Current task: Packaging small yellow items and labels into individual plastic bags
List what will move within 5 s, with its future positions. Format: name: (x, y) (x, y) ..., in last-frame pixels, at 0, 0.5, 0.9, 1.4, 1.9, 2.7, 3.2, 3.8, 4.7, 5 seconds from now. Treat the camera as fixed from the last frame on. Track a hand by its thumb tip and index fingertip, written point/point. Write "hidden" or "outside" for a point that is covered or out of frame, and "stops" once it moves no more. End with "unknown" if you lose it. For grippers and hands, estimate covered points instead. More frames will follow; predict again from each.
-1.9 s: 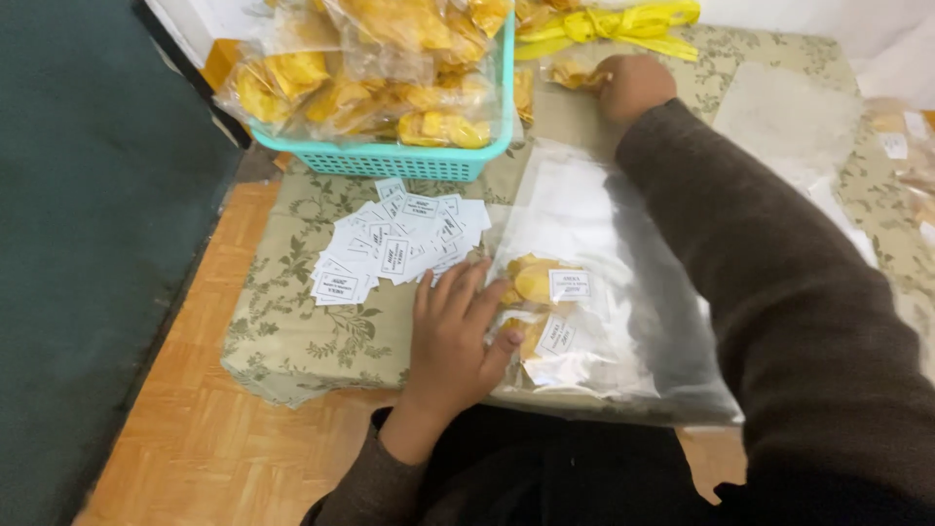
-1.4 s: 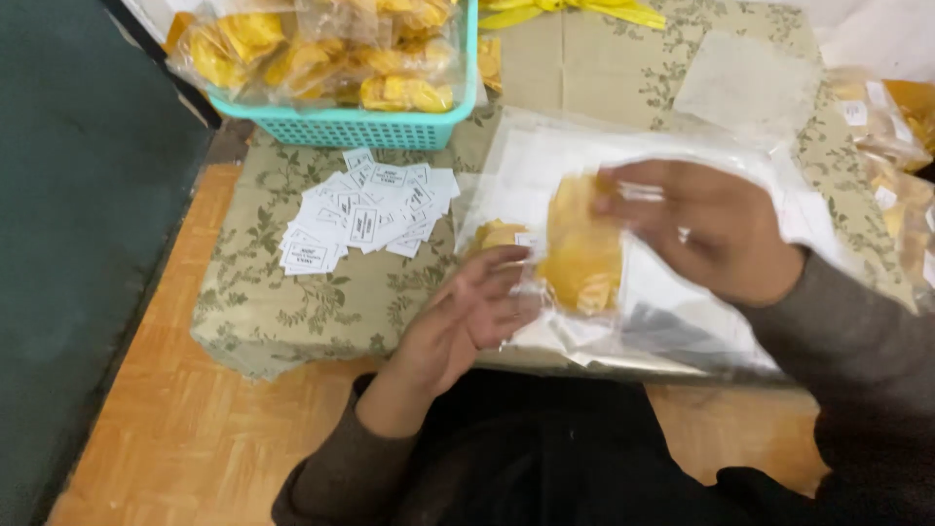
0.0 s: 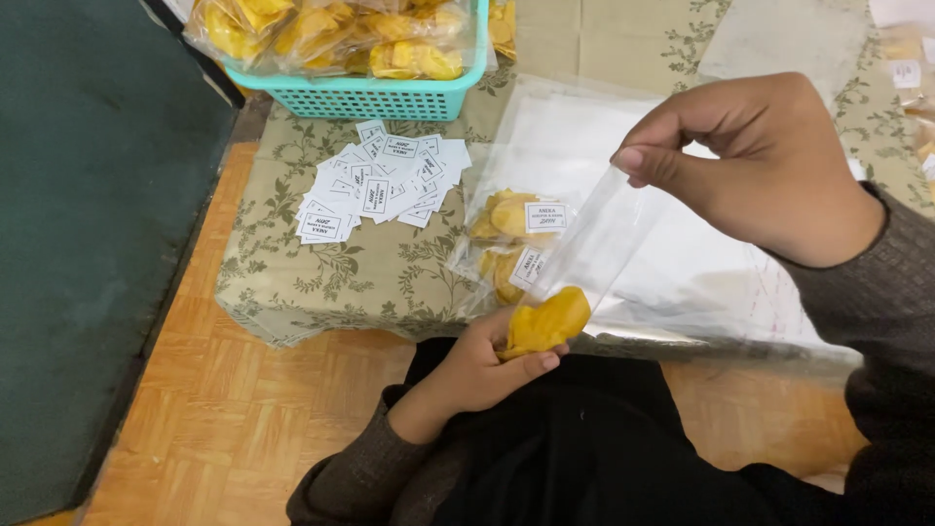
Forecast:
small clear bag of yellow chips: (551, 314) (510, 291) (487, 305) (412, 312) (353, 301) (452, 173) (503, 88) (504, 101) (538, 118) (533, 115)
white printed paper label: hidden hidden hidden hidden hidden outside outside (670, 4) (624, 83) (595, 108)
left hand: (555, 358)/(560, 336) (485, 327)/(514, 283) (486, 360)/(500, 296) (435, 359)/(452, 304) (363, 358)/(405, 296) (480, 202)/(453, 148) (522, 128)/(487, 71) (528, 144)/(492, 86) (545, 172)/(526, 110) (544, 165)/(521, 105)
right hand: (614, 156)/(627, 162) (628, 85)/(616, 71) (514, 224)/(522, 219) (449, 109)/(444, 112) (396, 153)/(407, 129) outside outside outside (747, 93)/(614, 100) (694, 144)/(583, 118)

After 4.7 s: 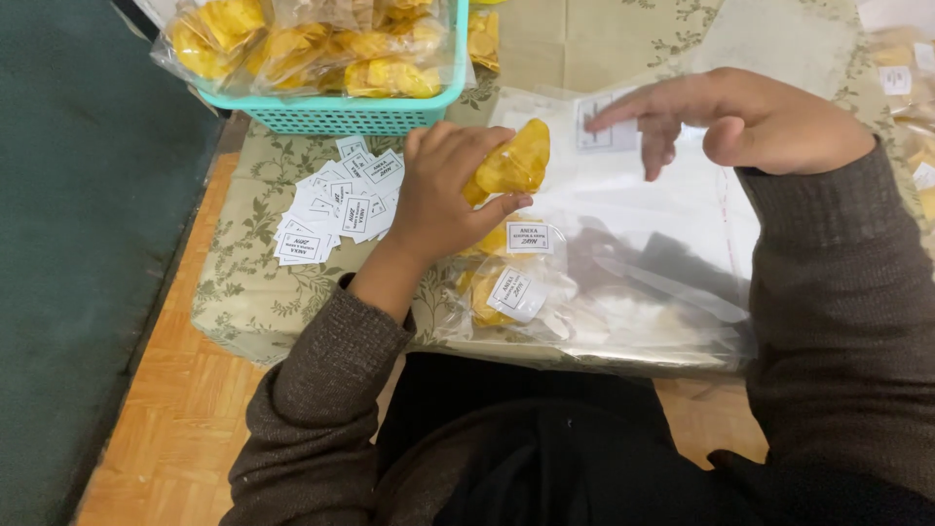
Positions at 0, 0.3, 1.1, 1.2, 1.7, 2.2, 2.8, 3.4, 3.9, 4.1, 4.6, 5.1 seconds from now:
small clear bag of yellow chips: (519, 161) (515, 156) (514, 157) (515, 158) (517, 161) (514, 158) (509, 164) (511, 163) (510, 161) (509, 161) (504, 159) (497, 159)
white printed paper label: (606, 123) (579, 146) (567, 135) (560, 142) (564, 153) (555, 152) (542, 164) (547, 159) (543, 156) (539, 152) (526, 146) (517, 145)
left hand: (531, 203)/(511, 140) (530, 195)/(506, 135) (531, 193)/(507, 136) (532, 196)/(509, 138) (535, 197)/(512, 139) (530, 195)/(507, 135) (528, 197)/(510, 139) (532, 196)/(506, 138) (542, 191)/(507, 137) (542, 192)/(505, 139) (538, 186)/(497, 137) (537, 181)/(492, 130)
right hand: (729, 143)/(599, 134) (677, 190)/(568, 151) (660, 194)/(561, 138) (658, 193)/(555, 142) (665, 179)/(575, 150) (671, 163)/(571, 137) (665, 160)/(545, 155) (603, 183)/(542, 131) (568, 162)/(546, 142) (556, 170)/(539, 151) (556, 193)/(524, 142) (550, 213)/(513, 134)

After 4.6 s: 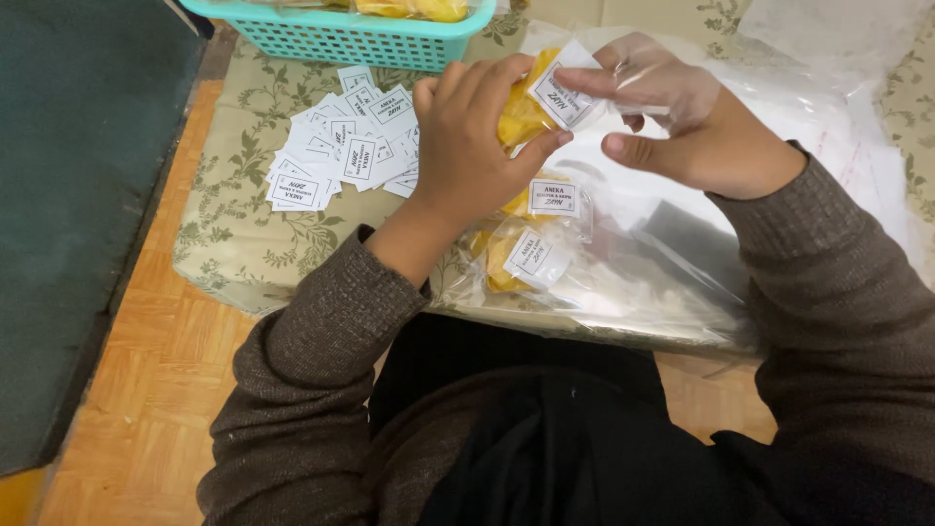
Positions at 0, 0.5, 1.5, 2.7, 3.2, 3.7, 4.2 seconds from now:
small clear bag of yellow chips: (538, 99) (532, 98) (544, 107) (638, 134) (599, 112) (604, 111) (624, 100)
white printed paper label: (567, 85) (561, 81) (566, 98) (659, 122) (603, 96) (612, 96) (659, 72)
left hand: (572, 135)/(531, 71) (572, 129)/(527, 63) (583, 144)/(542, 75) (656, 101)/(654, 91) (613, 61)/(600, 50) (586, 41)/(590, 58) (611, 98)/outside
right hand: (596, 144)/(565, 80) (590, 167)/(556, 68) (591, 90)/(600, 105) (737, 71)/(728, 59) (656, 51)/(657, 56) (680, 19)/outside (668, 46)/(671, 40)

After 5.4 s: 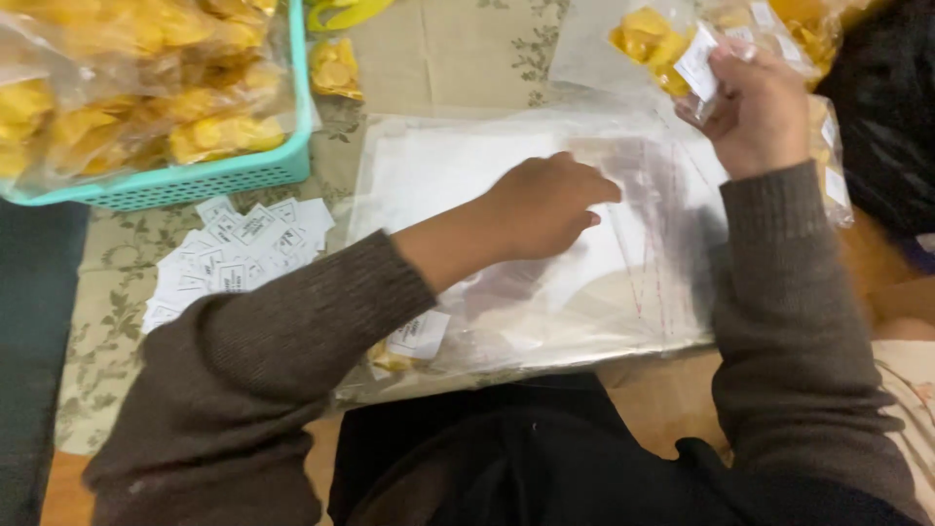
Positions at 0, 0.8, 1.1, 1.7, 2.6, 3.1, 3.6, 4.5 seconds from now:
small clear bag of yellow chips: (666, 53) (658, 66) (667, 86) (573, 223) (443, 219) (435, 215) (390, 225) (376, 224)
white printed paper label: (701, 61) (690, 71) (710, 91) (601, 202) (478, 216) (454, 205) (432, 212) hidden
large clear plastic bag: (533, 270) (527, 271) (531, 257) (526, 254) (523, 239) (524, 252) (525, 256) (520, 258)
left hand: (594, 217)/(606, 214) (602, 213)/(607, 219) (610, 164)/(604, 178) (620, 136)/(614, 159) (654, 222)/(692, 161) (473, 292)/(425, 199) (488, 312)/(453, 203) (482, 296)/(447, 208)
right hand: (711, 59)/(714, 53) (703, 58)/(707, 57) (713, 74)/(698, 64) (595, 184)/(620, 190) (551, 214)/(531, 210) (481, 201)/(471, 203) (482, 218)/(466, 215) (521, 211)/(479, 199)

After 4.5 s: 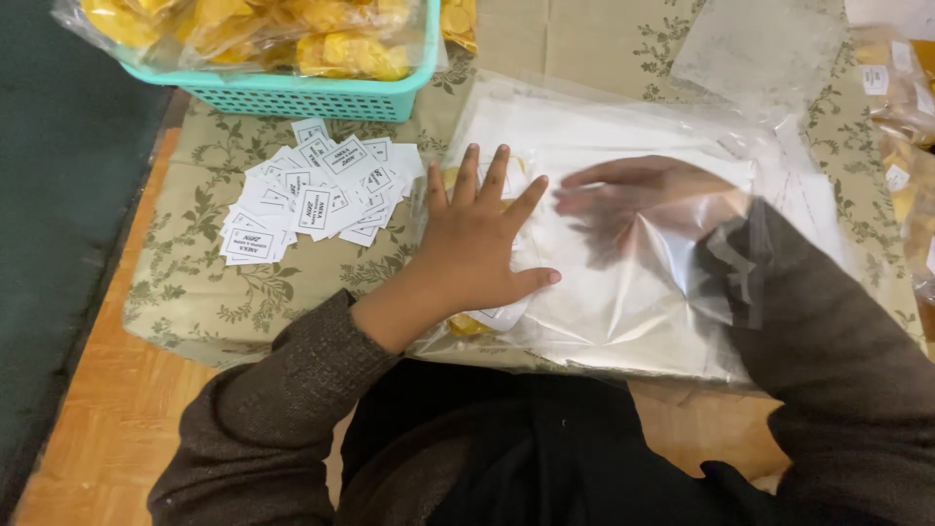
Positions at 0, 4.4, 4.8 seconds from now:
left hand: (558, 279)/(542, 182) (499, 187)/(490, 168) (490, 162)/(476, 147)

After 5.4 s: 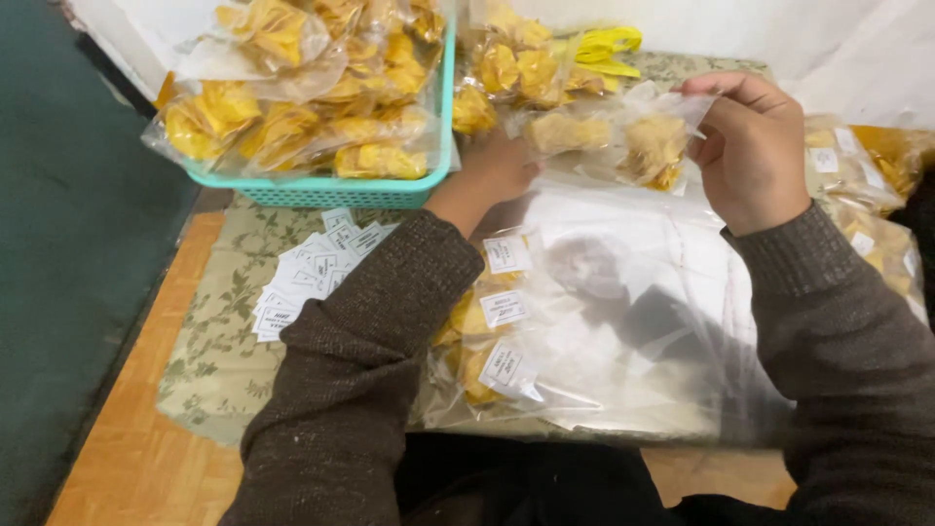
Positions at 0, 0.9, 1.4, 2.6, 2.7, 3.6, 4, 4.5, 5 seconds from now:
small clear bag of yellow chips: (654, 146) (558, 287) (566, 281) (523, 223) (509, 206) (324, 145) (386, 154) (488, 201) (491, 206)
white printed paper label: hidden hidden hidden hidden hidden hidden (486, 214) (691, 117) (630, 156)
left hand: (543, 162)/(523, 154) (565, 287)/(554, 274) (584, 308)/(587, 298) (554, 237)/(533, 209) (540, 217)/(518, 183) (321, 125)/(297, 93) (401, 153)/(380, 111) (502, 220)/(483, 166) (497, 226)/(485, 176)
right hand: (696, 103)/(687, 89) (737, 152)/(741, 159) (735, 153)/(738, 153) (775, 132)/(766, 140) unknown

